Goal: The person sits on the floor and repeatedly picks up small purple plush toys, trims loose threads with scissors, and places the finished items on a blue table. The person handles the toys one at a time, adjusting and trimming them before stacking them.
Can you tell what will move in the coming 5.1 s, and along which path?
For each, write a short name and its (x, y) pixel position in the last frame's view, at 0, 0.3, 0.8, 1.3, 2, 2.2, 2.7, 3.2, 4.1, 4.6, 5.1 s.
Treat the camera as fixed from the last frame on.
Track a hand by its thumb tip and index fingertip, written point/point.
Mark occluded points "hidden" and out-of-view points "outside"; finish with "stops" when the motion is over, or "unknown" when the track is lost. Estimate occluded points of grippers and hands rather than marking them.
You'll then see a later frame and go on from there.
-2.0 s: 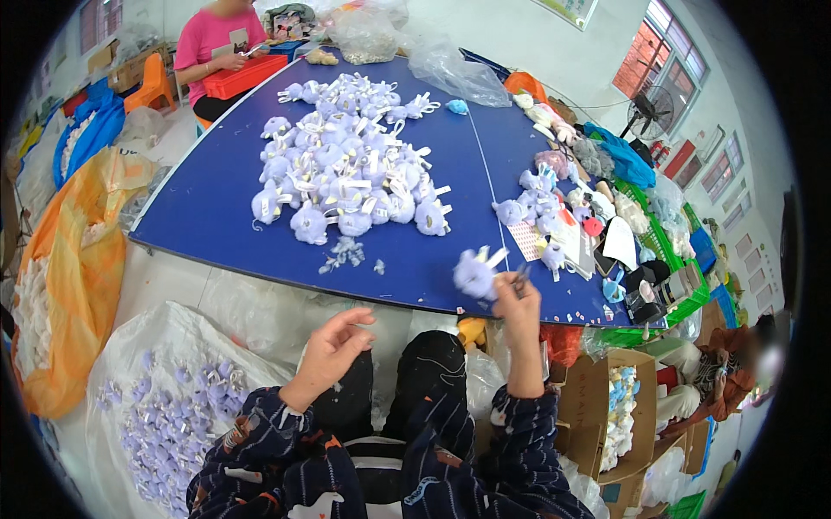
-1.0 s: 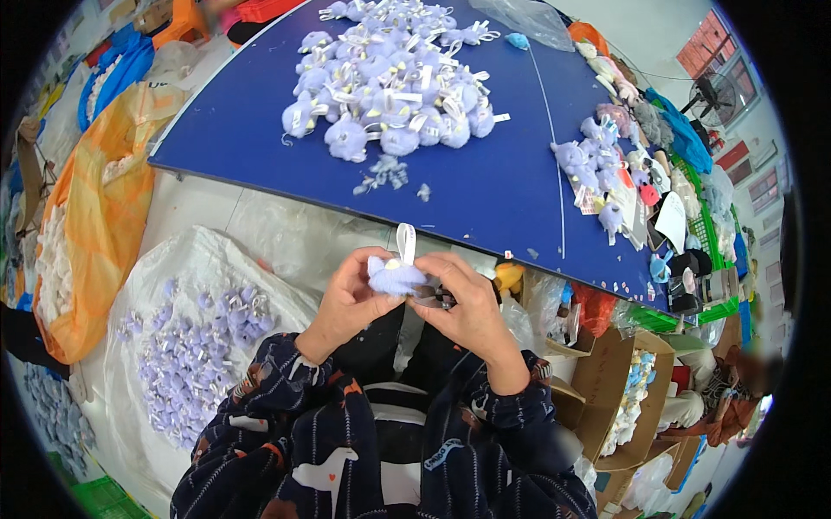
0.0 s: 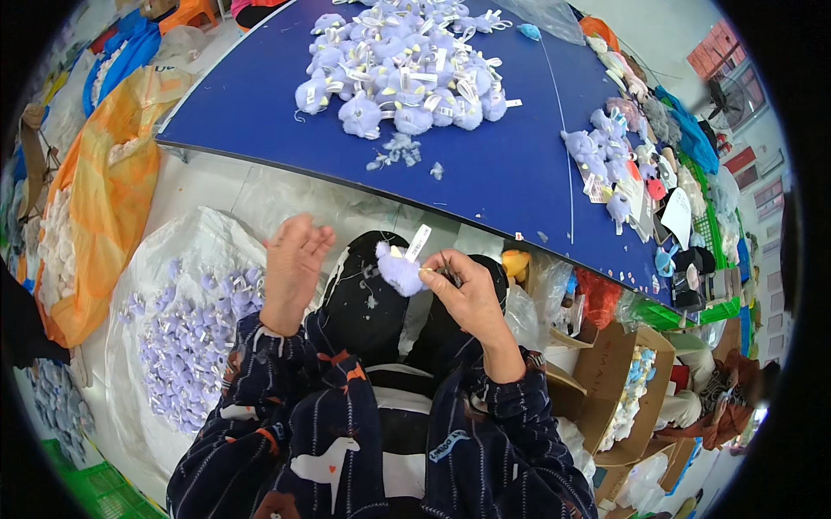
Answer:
small thread snips: (449, 275) (484, 257) (530, 155) (527, 136) (431, 289) (420, 301) (430, 316) (433, 304) (444, 321) (437, 333) (447, 333)
purple plush toy: (400, 271) (438, 247) hidden hidden hidden hidden hidden hidden hidden hidden hidden
purple plush toy: (493, 105) (493, 105) (493, 105) (500, 113) (389, 271) (386, 280) (405, 295) (407, 291) (410, 312) (408, 320) (410, 335)
left hand: (302, 219)/(312, 230) (309, 228)/(325, 253) (344, 239)/(357, 255) (358, 249)/(370, 259) (371, 280)/(373, 252) (365, 277)/(372, 260) (342, 252)/(359, 262) (397, 309)/(397, 276) (394, 331)/(402, 292) (391, 332)/(406, 298) (391, 347)/(411, 311)
right hand: (423, 275)/(427, 270) (463, 255)/(466, 250) (515, 141)/(521, 137) (513, 127)/(518, 128) (398, 300)/(409, 256) (391, 307)/(401, 258) (401, 316)/(414, 267) (411, 303)/(418, 286) (426, 324)/(428, 302) (431, 337)/(427, 308) (425, 337)/(430, 326)

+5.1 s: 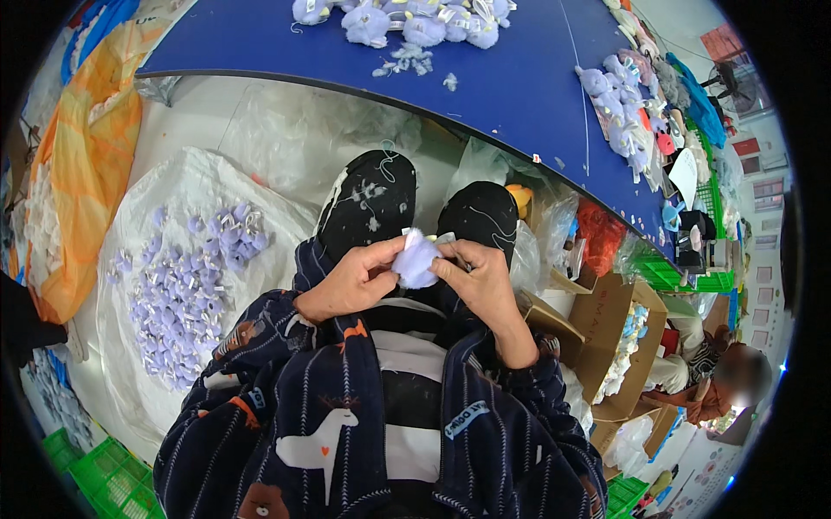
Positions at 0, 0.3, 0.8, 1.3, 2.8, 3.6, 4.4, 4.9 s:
small thread snips: (457, 262) (461, 258) (454, 262) (444, 269) (464, 254) (430, 265) (431, 268) (428, 277)
purple plush toy: (417, 262) (417, 264) (416, 261) (406, 256) (424, 261) (402, 244) (402, 258) (403, 256)
left hand: (394, 277)/(417, 236) (397, 283)/(415, 238) (410, 284)/(414, 237) (400, 268)/(405, 232) (403, 284)/(417, 234) (395, 247)/(405, 225) (391, 237)/(409, 234) (388, 236)/(413, 236)
right hand: (433, 266)/(437, 254) (433, 262)/(440, 262) (432, 262)/(441, 263) (417, 264)/(431, 269) (440, 263)/(434, 247) (405, 273)/(422, 231) (409, 276)/(416, 238) (416, 282)/(417, 241)

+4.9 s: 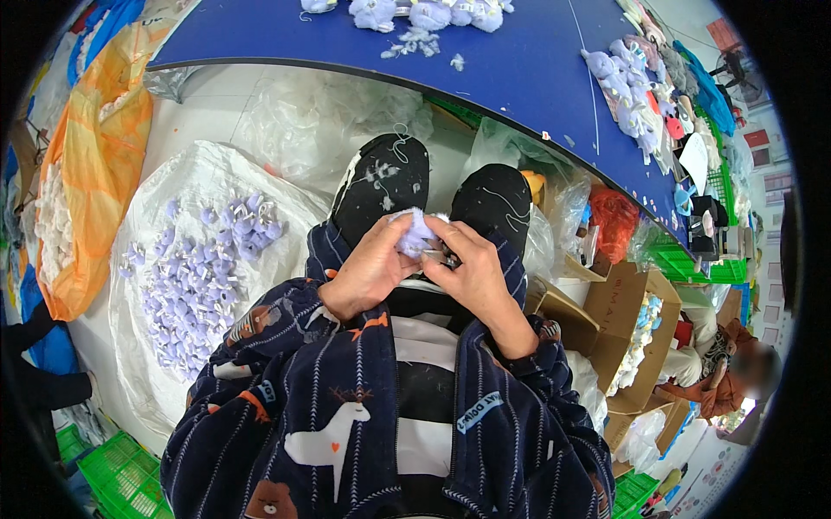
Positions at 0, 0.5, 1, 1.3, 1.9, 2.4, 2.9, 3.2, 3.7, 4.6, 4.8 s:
small thread snips: (441, 256) (441, 249) (431, 257) (435, 267) (448, 269) (462, 257) (459, 249) (454, 251) (443, 255) (433, 257) (431, 263)
purple plush toy: (415, 235) (417, 238) (421, 232) (420, 242) (427, 247) (424, 248) (421, 241) (419, 242) (409, 246) (405, 256) (403, 264)
left hand: (400, 215)/(425, 216) (407, 225)/(428, 224) (414, 227)/(427, 219) (420, 247)/(428, 226) (419, 254)/(422, 228) (410, 257)/(404, 231) (406, 249)/(411, 222) (404, 239)/(411, 219) (395, 234)/(406, 227) (393, 275)/(403, 222) (392, 283)/(406, 234)
right hand: (429, 261)/(429, 219) (423, 256)/(428, 220) (426, 267)/(432, 215) (431, 276)/(427, 223) (438, 273)/(451, 217) (442, 254)/(451, 249) (440, 246)/(442, 244) (435, 248)/(440, 246) (425, 253)/(433, 250) (417, 261)/(422, 253) (417, 266)/(421, 258)

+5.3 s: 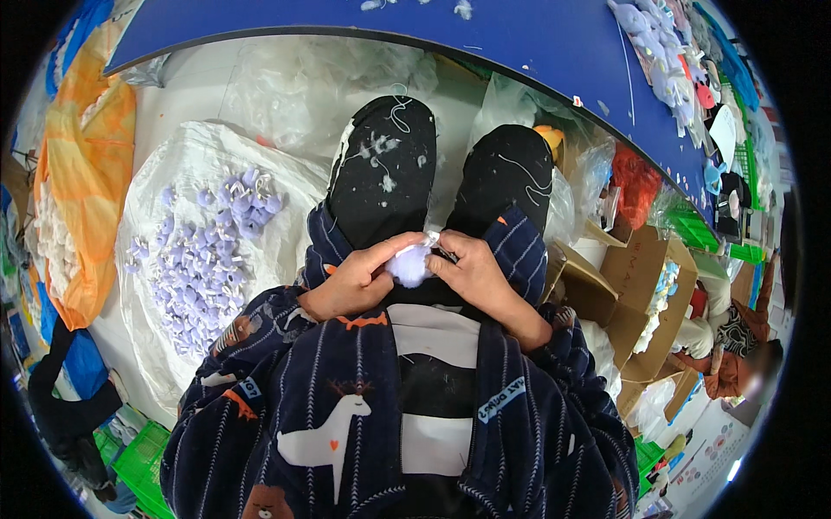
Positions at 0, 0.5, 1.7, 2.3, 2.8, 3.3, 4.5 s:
small thread snips: (443, 254) (446, 246) (471, 197) (486, 19) outside (532, 137) (449, 200)
purple plush toy: (410, 263) (408, 252) (408, 207) (226, 209) hidden hidden hidden
purple plush toy: outside outside outside outside outside (469, 169) (409, 183)
left hand: (389, 275)/(419, 235) (401, 272)/(415, 213) (395, 203)/(399, 177) (238, 217)/(215, 200) (361, 127)/(376, 103) (442, 157)/(460, 125) (377, 165)/(409, 154)
right hand: (427, 258)/(426, 243) (426, 251)/(433, 243) (444, 207)/(439, 216) (454, 10)/outside outside (490, 128)/(492, 110) (434, 208)/(433, 163)

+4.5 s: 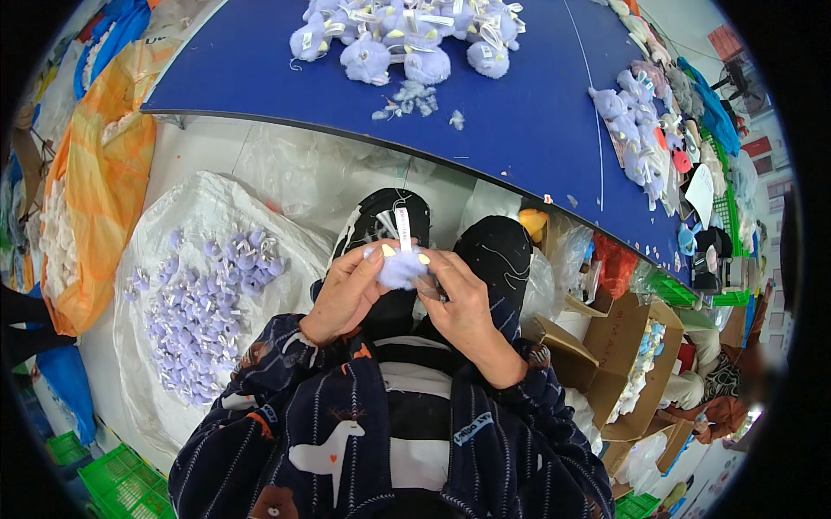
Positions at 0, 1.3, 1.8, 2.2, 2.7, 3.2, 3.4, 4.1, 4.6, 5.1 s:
small thread snips: (434, 284) (473, 259) (482, 185) (449, 66) (541, 78) (468, 255) (438, 278) (474, 251) (463, 260) (414, 297)
purple plush toy: (401, 269) (392, 280) (314, 257) hidden hidden hidden hidden hidden hidden hidden
purple plush toy: (426, 65) (426, 65) (426, 65) (419, 67) (471, 80) (404, 232) (398, 233) (409, 260) (395, 249) (400, 251)
left hand: (377, 253)/(403, 244) (393, 287)/(412, 277) (319, 268)/(320, 247) (281, 264)/(269, 236) (383, 202)/(392, 170) (405, 252)/(401, 203) (393, 254)/(394, 212) (378, 247)/(414, 250) (369, 244)/(401, 241) (384, 251)/(412, 248)
right hand: (421, 290)/(422, 253) (432, 281)/(435, 241) (453, 180)/(443, 198) (425, 62)/(437, 36) (509, 67)/(500, 73) (432, 242)/(437, 220) (421, 270)/(422, 242) (446, 235)/(444, 257) (435, 251)/(440, 231) (403, 279)/(407, 272)

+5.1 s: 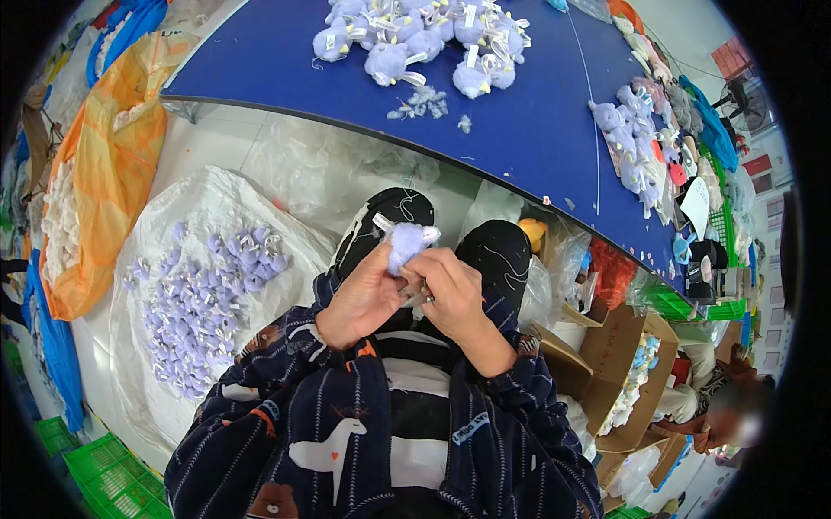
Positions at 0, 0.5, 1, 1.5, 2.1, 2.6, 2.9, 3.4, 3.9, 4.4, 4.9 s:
small thread snips: (418, 288) (419, 267) (416, 263) (441, 256) (448, 254) (422, 277) (427, 275) (455, 254) (433, 235) (494, 97) (490, 211)
purple plush toy: (406, 245) (403, 246) (404, 244) (401, 242) (408, 254) (396, 266) (391, 267) (388, 264) (376, 268) hidden hidden
purple plush toy: (471, 79) (471, 79) (471, 79) (471, 79) (471, 79) (471, 79) (471, 79) (471, 79) (471, 79) (467, 75) (430, 206)
left hand: (391, 243)/(418, 243) (389, 234)/(418, 236) (385, 234)/(415, 236) (383, 235)/(404, 232) (406, 265)/(405, 230) (377, 256)/(395, 243) (365, 252)/(393, 245) (384, 274)/(384, 235) (370, 276)/(373, 251) (290, 254)/(280, 230) (416, 201)/(429, 178)
right hand: (408, 271)/(413, 263) (414, 281)/(424, 243) (414, 275)/(420, 246) (431, 267)/(439, 242) (427, 257)/(432, 235) (411, 287)/(417, 245) (408, 279)/(412, 248) (433, 245)/(428, 249) (414, 235)/(414, 247) (477, 90)/(484, 97) (460, 220)/(464, 194)

